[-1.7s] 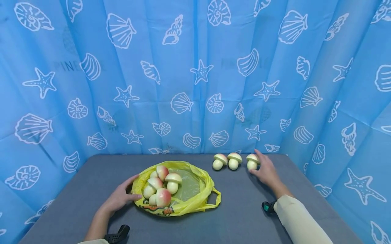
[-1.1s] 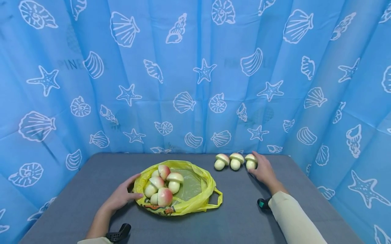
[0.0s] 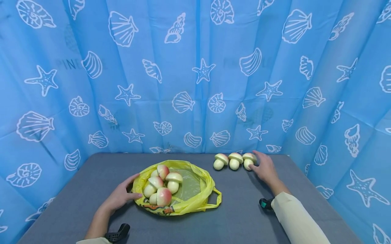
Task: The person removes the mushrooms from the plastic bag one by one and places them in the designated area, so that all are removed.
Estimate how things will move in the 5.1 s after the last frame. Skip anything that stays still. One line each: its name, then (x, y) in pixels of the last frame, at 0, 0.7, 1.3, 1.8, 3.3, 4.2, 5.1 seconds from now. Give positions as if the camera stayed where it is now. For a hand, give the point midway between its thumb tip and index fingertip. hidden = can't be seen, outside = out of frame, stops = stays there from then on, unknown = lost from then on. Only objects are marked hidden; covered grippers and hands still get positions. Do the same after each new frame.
right hand: (255, 158) (249, 154) (233, 153) (219, 155) (183, 173) (173, 177) (178, 177)

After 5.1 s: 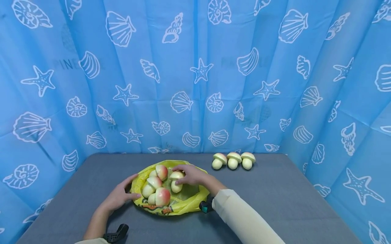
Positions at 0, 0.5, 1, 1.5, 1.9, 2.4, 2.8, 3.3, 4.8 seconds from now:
cream and pink toy mushroom: (177, 182) (188, 176) (201, 170) (213, 174) (222, 177) (232, 179) (243, 179) (252, 177) (262, 164)
right hand: (177, 177) (189, 172) (203, 166) (216, 169) (224, 172) (235, 175) (245, 174) (256, 172) (270, 162)

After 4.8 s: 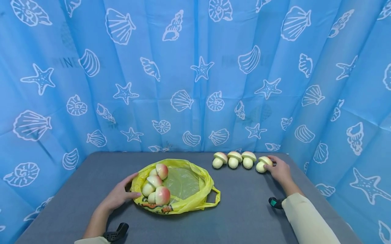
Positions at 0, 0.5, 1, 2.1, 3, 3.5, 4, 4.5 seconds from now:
right hand: (271, 161) (271, 160) (272, 158) (255, 143) (225, 143) (212, 146) (197, 153) (183, 162)

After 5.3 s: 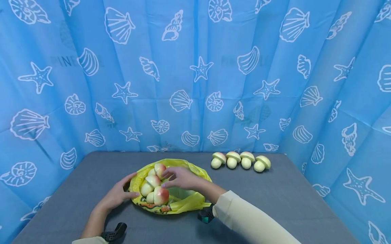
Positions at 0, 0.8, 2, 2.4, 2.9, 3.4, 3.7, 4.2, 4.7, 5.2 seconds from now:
cream and pink toy mushroom: (158, 196) (158, 196) (180, 180) (193, 170) (211, 171) (220, 173) (223, 175) stops
right hand: (165, 182) (159, 193) (182, 177) (197, 168) (216, 168) (224, 170) (226, 172) stops

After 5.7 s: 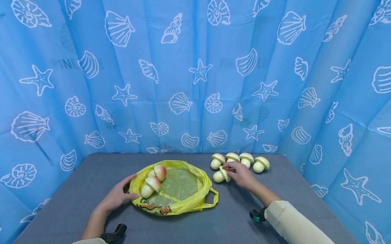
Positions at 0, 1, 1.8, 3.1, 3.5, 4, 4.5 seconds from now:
cream and pink toy mushroom: (158, 173) (158, 173) (158, 173) (158, 173) (162, 174) (170, 180) (172, 182)
right hand: (228, 170) (218, 157) (189, 159) (160, 173) (164, 174) (170, 176) (172, 178)

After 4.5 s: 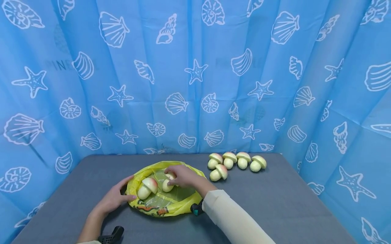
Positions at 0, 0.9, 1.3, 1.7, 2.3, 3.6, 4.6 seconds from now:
cream and pink toy mushroom: (169, 182) (179, 177) (191, 175) (202, 177) (220, 185) (235, 178) (235, 174)
right hand: (169, 178) (180, 173) (192, 171) (203, 174) (222, 181) (238, 174) (240, 171)

